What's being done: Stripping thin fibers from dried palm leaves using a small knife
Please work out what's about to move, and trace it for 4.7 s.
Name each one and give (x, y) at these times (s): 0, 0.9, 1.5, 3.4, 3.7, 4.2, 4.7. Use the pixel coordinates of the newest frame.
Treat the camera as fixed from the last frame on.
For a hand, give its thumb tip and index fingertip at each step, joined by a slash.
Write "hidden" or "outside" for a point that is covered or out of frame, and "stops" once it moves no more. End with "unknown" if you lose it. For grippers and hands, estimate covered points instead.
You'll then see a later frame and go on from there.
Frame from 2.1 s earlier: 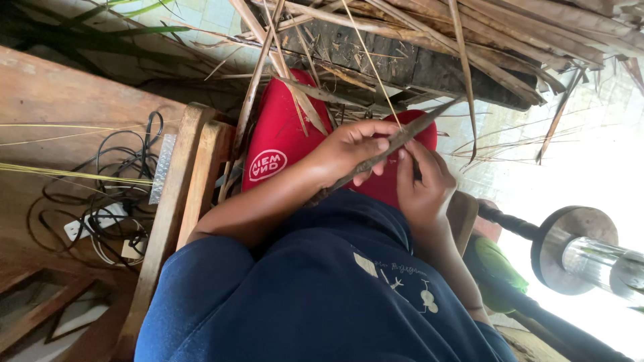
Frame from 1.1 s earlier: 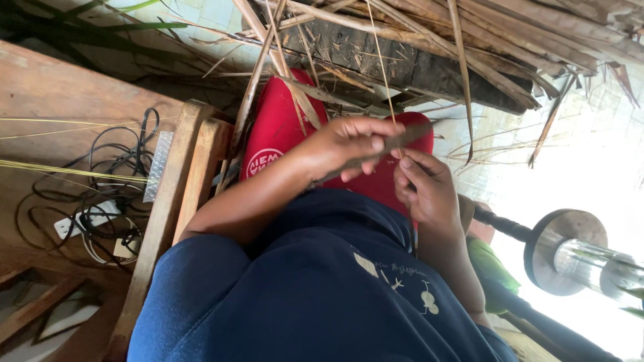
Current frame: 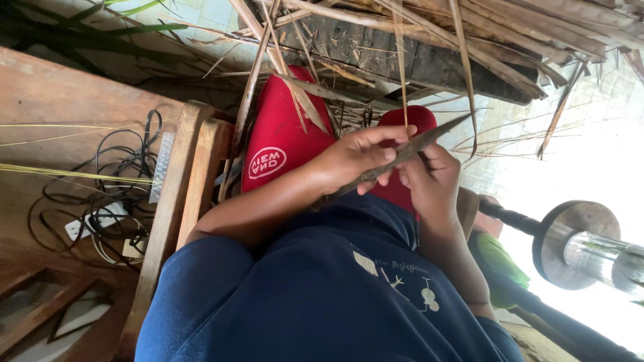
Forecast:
small dark pointed knife: (392, 161) (392, 154) (382, 143) (353, 134) (415, 157) (418, 165) (410, 161)
thin yellowish palm leaf midrib: (402, 75) (394, 69) (378, 68) (495, 66) (406, 67) (411, 74) (410, 68)
left hand: (396, 152)/(415, 127) (395, 144)/(412, 122) (384, 133)/(399, 115) (366, 115)/(381, 93) (413, 168)/(433, 131) (416, 168)/(436, 135) (413, 159)/(429, 130)
right hand: (404, 148)/(398, 149) (410, 148)/(407, 139) (403, 147)/(402, 138) (476, 153)/(470, 152) (442, 145)/(433, 140) (445, 144)/(440, 137) (441, 140)/(430, 139)

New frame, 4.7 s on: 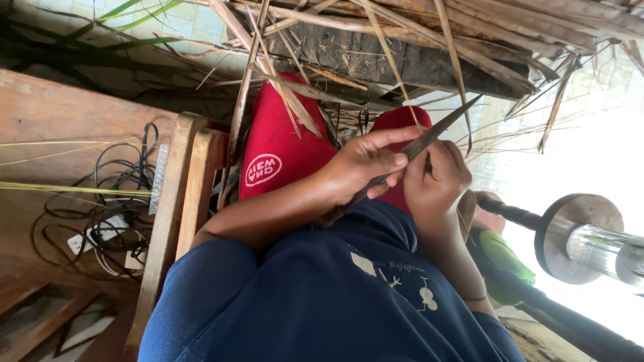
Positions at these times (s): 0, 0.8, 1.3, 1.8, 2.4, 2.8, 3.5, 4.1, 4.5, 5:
small dark pointed knife: (401, 161) (398, 158) (400, 161) (371, 151) (370, 149) (389, 151) (394, 159) (397, 160) (389, 155) (392, 156)
thin yellowish palm leaf midrib: (394, 70) (372, 76) (382, 77) (375, 70) (387, 63) (390, 56) (409, 24) (432, 19) (408, 10) (397, 21)
left hand: (403, 160)/(418, 130) (401, 158)/(412, 129) (395, 167)/(414, 140) (383, 141)/(393, 111) (384, 146)/(397, 116) (392, 157)/(409, 126) (393, 164)/(413, 133) (395, 165)/(418, 135) (393, 156)/(411, 124) (393, 158)/(413, 129)
right hand: (429, 139)/(419, 139) (422, 136)/(414, 147) (412, 154)/(413, 164) (413, 142)/(407, 139) (414, 146)/(403, 145) (406, 148)/(407, 146) (416, 145)/(401, 175) (424, 146)/(407, 147) (418, 149)/(401, 155) (414, 149)/(398, 152)

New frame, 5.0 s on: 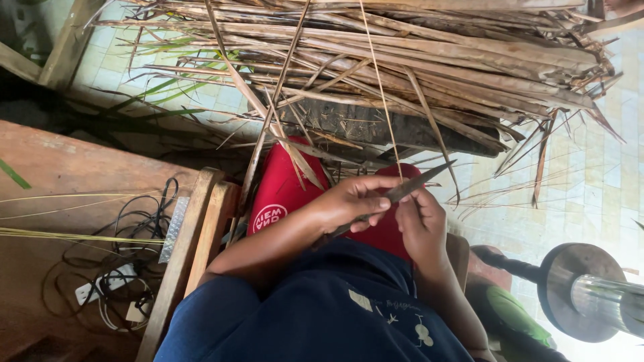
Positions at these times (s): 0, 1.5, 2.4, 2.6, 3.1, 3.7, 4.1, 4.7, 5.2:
small dark pointed knife: (385, 200) (363, 182) (387, 195) (385, 194) (386, 203) (383, 196) (380, 198) (383, 186) (383, 197)
thin yellowish palm leaf midrib: (382, 96) (362, 120) (389, 115) (385, 116) (394, 134) (392, 131) (389, 127) (386, 101) (404, 100)
left hand: (387, 201)/(402, 177) (370, 180)/(383, 157) (389, 198)/(401, 177) (388, 198)/(403, 177) (383, 207)/(407, 186) (380, 200)/(398, 180) (377, 198)/(396, 178) (383, 191)/(399, 172) (383, 201)/(401, 179)
right hand: (404, 194)/(391, 197) (400, 198)/(391, 201) (404, 187)/(397, 193) (403, 183)/(391, 191) (406, 196)/(403, 209) (397, 194)/(396, 204) (394, 194)/(387, 208) (392, 192)/(388, 194) (400, 189)/(397, 203)

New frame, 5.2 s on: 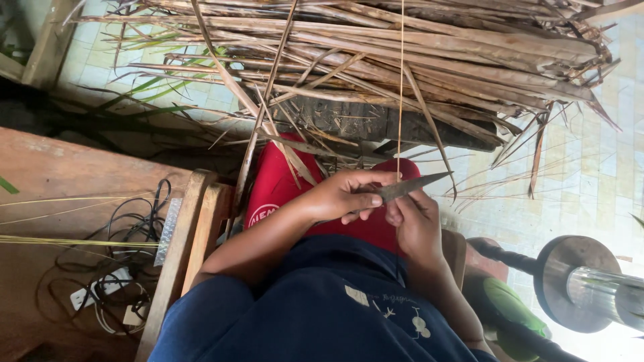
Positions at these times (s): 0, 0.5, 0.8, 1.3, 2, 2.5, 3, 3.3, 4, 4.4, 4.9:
small dark pointed knife: (380, 195) (381, 189) (370, 191) (377, 191) (305, 144) (387, 190) (377, 193) (371, 188) (273, 146) (354, 181) (370, 185)
thin yellowish palm leaf midrib: (401, 96) (398, 102) (388, 109) (392, 99) (401, 101) (408, 102) (362, 107) (356, 105) (382, 103) (396, 102) (360, 109)
left hand: (380, 200)/(398, 177) (382, 193)/(398, 170) (381, 186)/(398, 160) (379, 190)/(395, 167) (312, 138)/(318, 115) (385, 197)/(403, 159) (380, 193)/(397, 165) (373, 188)/(391, 163) (274, 124)/(276, 96) (356, 180)/(369, 150) (370, 185)/(383, 158)
right hand: (397, 188)/(394, 201) (397, 184)/(388, 191) (394, 187)/(385, 178) (394, 193)/(391, 180) (482, 210)/(473, 199) (417, 178)/(413, 173) (402, 186)/(400, 183) (402, 187)/(399, 183) (487, 190)/(482, 186) (404, 173)/(397, 164) (392, 171)/(384, 169)

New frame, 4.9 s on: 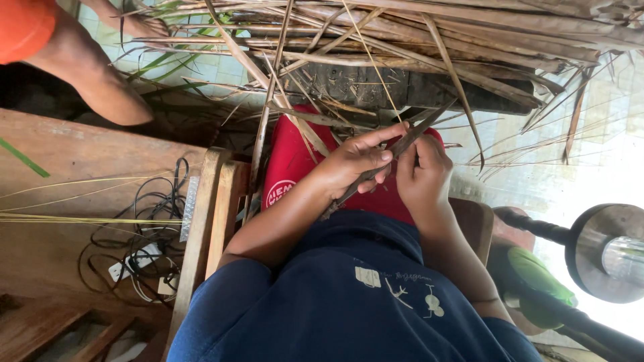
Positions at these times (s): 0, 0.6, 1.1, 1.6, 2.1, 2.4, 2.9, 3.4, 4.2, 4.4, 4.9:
thin yellowish palm leaf midrib: (377, 72) (361, 71) (383, 69) (384, 71) (385, 67) (391, 64) (389, 54) (382, 50) (376, 47) (376, 45) (380, 50)

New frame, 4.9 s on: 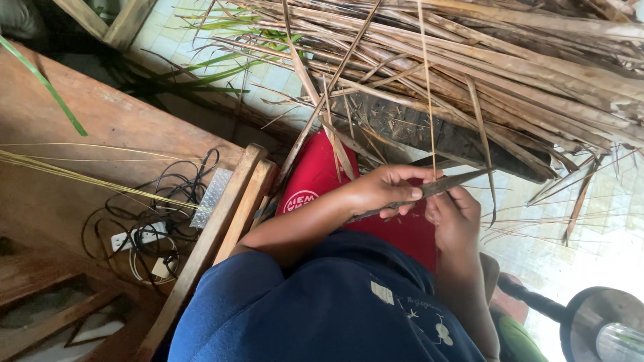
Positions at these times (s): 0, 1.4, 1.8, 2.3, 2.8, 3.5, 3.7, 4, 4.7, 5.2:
small dark pointed knife: (419, 192) (390, 171) (333, 142) (350, 146) (424, 181) (421, 190) (426, 184) (426, 185) (417, 174) (416, 183)
thin yellowish palm leaf midrib: (430, 96) (383, 110) (431, 150) (537, 132) (436, 106) (424, 112) (421, 110) (430, 110) (432, 112) (419, 113)
left hand: (419, 195)/(438, 174) (398, 160)/(414, 140) (341, 118)/(351, 99) (360, 133)/(368, 112) (425, 184)/(445, 161) (425, 182)/(442, 162) (427, 184)/(444, 164) (425, 186)/(443, 167) (415, 178)/(431, 159) (414, 182)/(430, 163)
right hand: (437, 188)/(431, 182) (451, 207)/(449, 198) (540, 246)/(530, 237) (514, 219)/(515, 207) (457, 167)/(450, 169) (459, 171)/(455, 167) (459, 175)/(453, 173) (458, 174)/(450, 172) (440, 179)/(437, 174) (434, 181)/(432, 175)

